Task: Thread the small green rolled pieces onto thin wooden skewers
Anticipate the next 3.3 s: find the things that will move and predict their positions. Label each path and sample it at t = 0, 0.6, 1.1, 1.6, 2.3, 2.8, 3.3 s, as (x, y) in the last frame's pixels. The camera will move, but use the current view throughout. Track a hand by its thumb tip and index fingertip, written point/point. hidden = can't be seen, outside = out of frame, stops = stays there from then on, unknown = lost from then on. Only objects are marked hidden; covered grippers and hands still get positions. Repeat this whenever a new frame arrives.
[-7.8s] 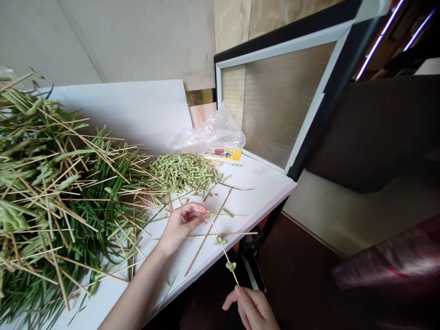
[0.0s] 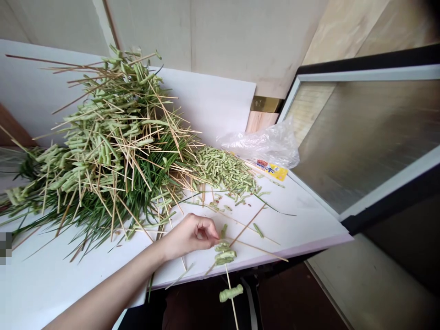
wooden skewer with green rolled pieces: hidden hidden (104, 59) (77, 42) (78, 60) hidden hidden
left hand: (220, 244)/(217, 242) (209, 220)/(211, 226) (210, 226)/(215, 230) (212, 228)/(217, 231) (216, 234)/(220, 235) (211, 228)/(216, 231) (215, 226)/(208, 233)

